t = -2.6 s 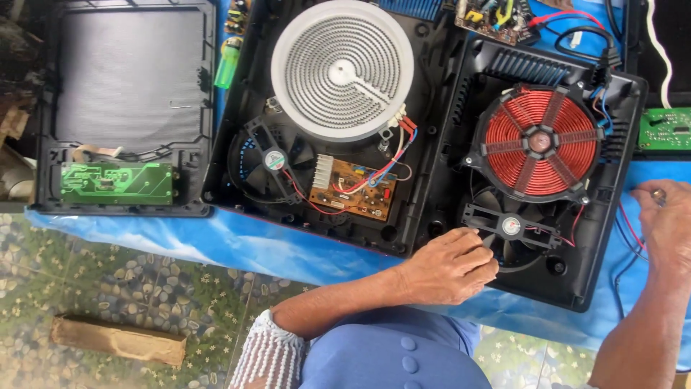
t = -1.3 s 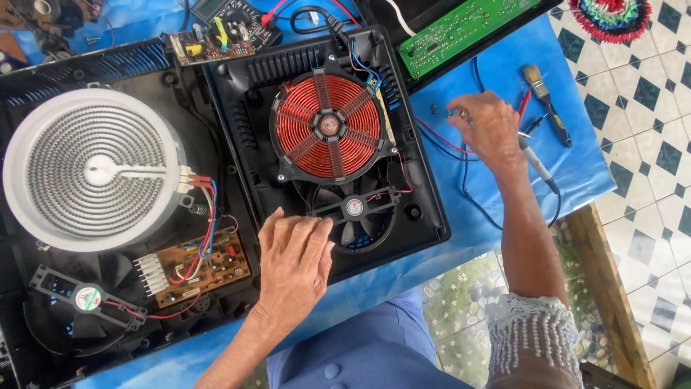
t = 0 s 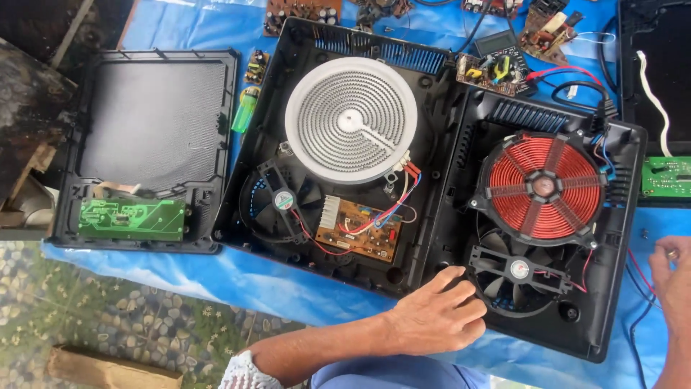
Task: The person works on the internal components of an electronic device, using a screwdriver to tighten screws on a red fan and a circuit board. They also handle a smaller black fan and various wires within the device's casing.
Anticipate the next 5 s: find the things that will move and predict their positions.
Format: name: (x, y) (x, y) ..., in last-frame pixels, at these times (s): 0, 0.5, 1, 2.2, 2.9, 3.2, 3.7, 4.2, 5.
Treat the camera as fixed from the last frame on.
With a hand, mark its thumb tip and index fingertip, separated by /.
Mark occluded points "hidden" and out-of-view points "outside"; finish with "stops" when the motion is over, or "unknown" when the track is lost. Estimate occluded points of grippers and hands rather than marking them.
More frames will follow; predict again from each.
small screwdriver with gold cap: (674, 255) (678, 261) (681, 267) (629, 276) (616, 302) (607, 308) (591, 297) (583, 297) (566, 284)
small silver screw: hidden hidden hidden (579, 255) (577, 272) (569, 291) (564, 278) hidden hidden
right hand: (660, 253)/(663, 244) (669, 261)/(672, 259) (656, 253)/(659, 244) (587, 254)/(583, 251) (595, 276)/(598, 272) (580, 293)/(584, 284) (574, 282)/(581, 275) (573, 281)/(577, 277) (563, 280)/(574, 278)

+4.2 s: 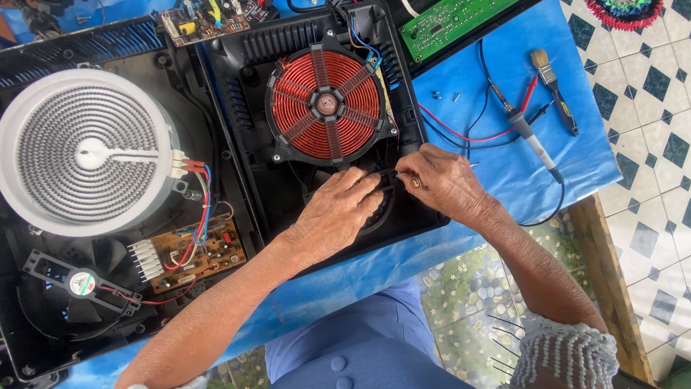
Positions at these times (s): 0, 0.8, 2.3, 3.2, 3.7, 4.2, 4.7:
small screwdriver with gold cap: (418, 183) (403, 179) (400, 166) (412, 163) (404, 171) (411, 168) (407, 177)
left hand: (376, 206)/(378, 193) (377, 206)/(380, 197) (372, 200)/(383, 189) (371, 208)/(382, 176) stops

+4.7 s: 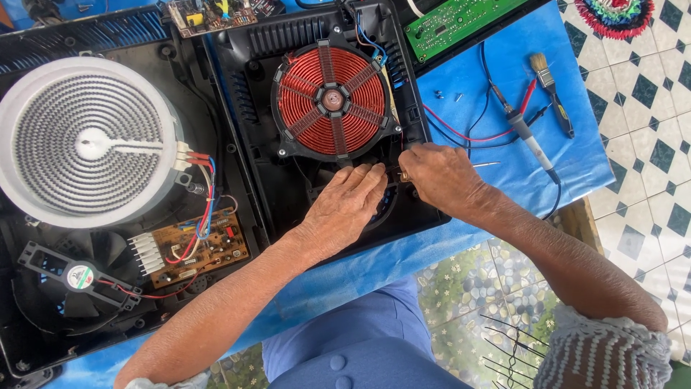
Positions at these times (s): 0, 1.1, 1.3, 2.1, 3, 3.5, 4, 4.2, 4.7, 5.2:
small screwdriver with gold cap: (407, 176) (422, 193) (417, 209) (428, 169) (398, 177) (410, 176) (409, 180) (416, 174) (423, 167) (409, 187)
small silver screw: hidden (385, 183) (389, 180) (401, 171) hidden hidden hidden hidden hidden hidden
left hand: (373, 205)/(383, 176) (381, 180)/(387, 186) (382, 185)/(388, 188) (382, 196)/(392, 180) (382, 201)/(392, 184) (375, 204)/(381, 183) (375, 202)/(380, 186) (374, 200)/(378, 188) (379, 191)/(387, 187) (383, 198)/(387, 179)
right hand: (409, 170)/(411, 168) (390, 182)/(386, 179) (390, 186)/(385, 184) (403, 171)/(405, 168) (397, 168)/(406, 171) (409, 175)/(408, 170) (404, 166)/(416, 171) (405, 159)/(415, 168) (395, 161)/(421, 168) (400, 168)/(408, 171)

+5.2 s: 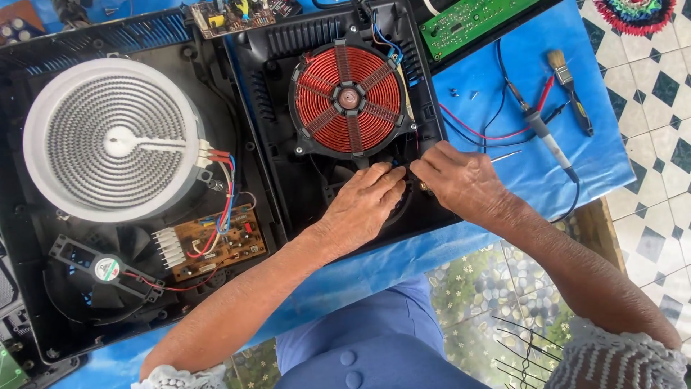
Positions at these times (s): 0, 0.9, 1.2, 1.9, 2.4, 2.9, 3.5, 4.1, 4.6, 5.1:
small screwdriver with gold cap: (426, 185) (433, 159) (430, 184) (423, 174) (453, 167) (486, 127) (489, 94) (501, 89) (333, 191) (329, 193)
left hand: (402, 196)/(406, 177) (405, 195)/(409, 178) (404, 197)/(409, 179) (406, 197)/(410, 180) (404, 198)/(408, 180) (394, 203)/(408, 185) (399, 200)/(410, 182) (304, 208)/(307, 187) (311, 240)/(309, 215) (330, 247)/(318, 210)
right hand: (418, 166)/(426, 169) (419, 160)/(439, 172) (420, 168)/(424, 168) (424, 167)/(434, 166) (417, 171)/(430, 168) (492, 101)/(485, 109) (492, 97)/(488, 90) (456, 103)/(452, 99) (325, 188)/(330, 198) (327, 187)/(327, 197)

